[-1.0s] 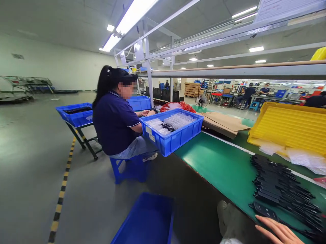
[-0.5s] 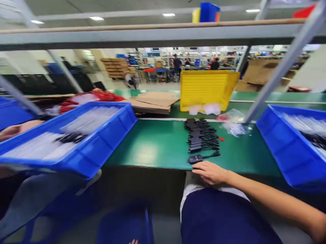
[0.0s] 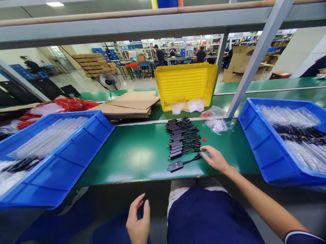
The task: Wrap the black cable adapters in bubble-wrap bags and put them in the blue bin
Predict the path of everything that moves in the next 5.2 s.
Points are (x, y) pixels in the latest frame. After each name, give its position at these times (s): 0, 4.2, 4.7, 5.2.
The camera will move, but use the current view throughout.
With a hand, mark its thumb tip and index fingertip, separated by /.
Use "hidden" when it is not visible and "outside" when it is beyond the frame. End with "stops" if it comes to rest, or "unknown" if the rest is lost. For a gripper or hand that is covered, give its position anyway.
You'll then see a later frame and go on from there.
right hand: (203, 154)/(200, 151) (210, 136)/(208, 136) unknown

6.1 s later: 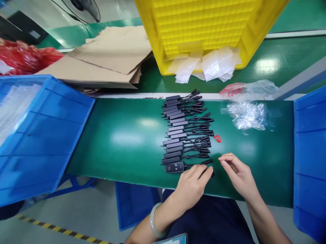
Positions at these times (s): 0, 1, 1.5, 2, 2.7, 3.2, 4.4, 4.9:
left hand: (206, 175)/(214, 169) (207, 175)/(210, 166) (207, 172)/(210, 170) (206, 172)/(210, 168) (203, 164)/(208, 165) (205, 160)/(208, 155) (206, 156)/(209, 154) (202, 154)/(205, 152)
right hand: (223, 162)/(219, 162) (213, 170)/(208, 164) (213, 171)/(208, 164) (227, 145)/(223, 144) (221, 131)/(218, 135) (213, 152)/(209, 153) (222, 130)/(220, 132) (224, 132)/(218, 133)

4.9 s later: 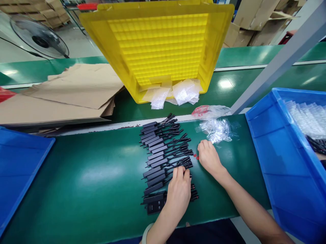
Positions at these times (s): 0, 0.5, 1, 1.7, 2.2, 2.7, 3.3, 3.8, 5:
left hand: (186, 177)/(189, 173) (187, 181)/(192, 179) (191, 177)/(194, 174) (190, 179)/(195, 169) (191, 178)/(198, 173) (194, 183)/(198, 178) (187, 172)/(189, 169) (193, 172)/(193, 167) (189, 168)/(191, 160)
right hand: (202, 149)/(198, 150) (205, 151)/(201, 152) (207, 151)/(205, 153) (198, 171)/(195, 173) (198, 177)/(193, 178) (206, 151)/(205, 152) (201, 153)/(200, 157) (197, 161)/(195, 164) (192, 163)/(189, 165)

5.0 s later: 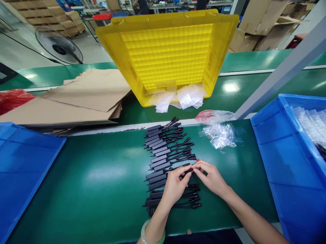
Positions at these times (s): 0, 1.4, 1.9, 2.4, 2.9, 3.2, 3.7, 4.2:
left hand: (192, 173)/(193, 165) (187, 168)/(189, 169) (187, 171)/(190, 171) (190, 172)/(195, 169) (189, 171)/(195, 170) (187, 169)/(191, 171) (193, 178)/(193, 179) (191, 180)/(193, 180)
right hand: (195, 168)/(191, 170) (205, 159)/(204, 162) (201, 161)/(200, 164) (195, 167)/(193, 168) (195, 168)/(192, 168) (195, 169)/(191, 170) (201, 159)/(199, 158) (203, 159)/(199, 162)

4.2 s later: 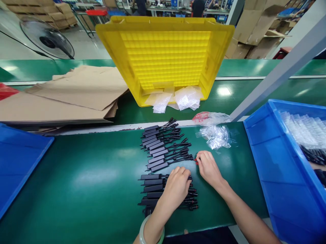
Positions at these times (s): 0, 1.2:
left hand: (188, 180)/(191, 180) (188, 172)/(191, 168)
right hand: (200, 159)/(197, 163) (194, 168)/(192, 172)

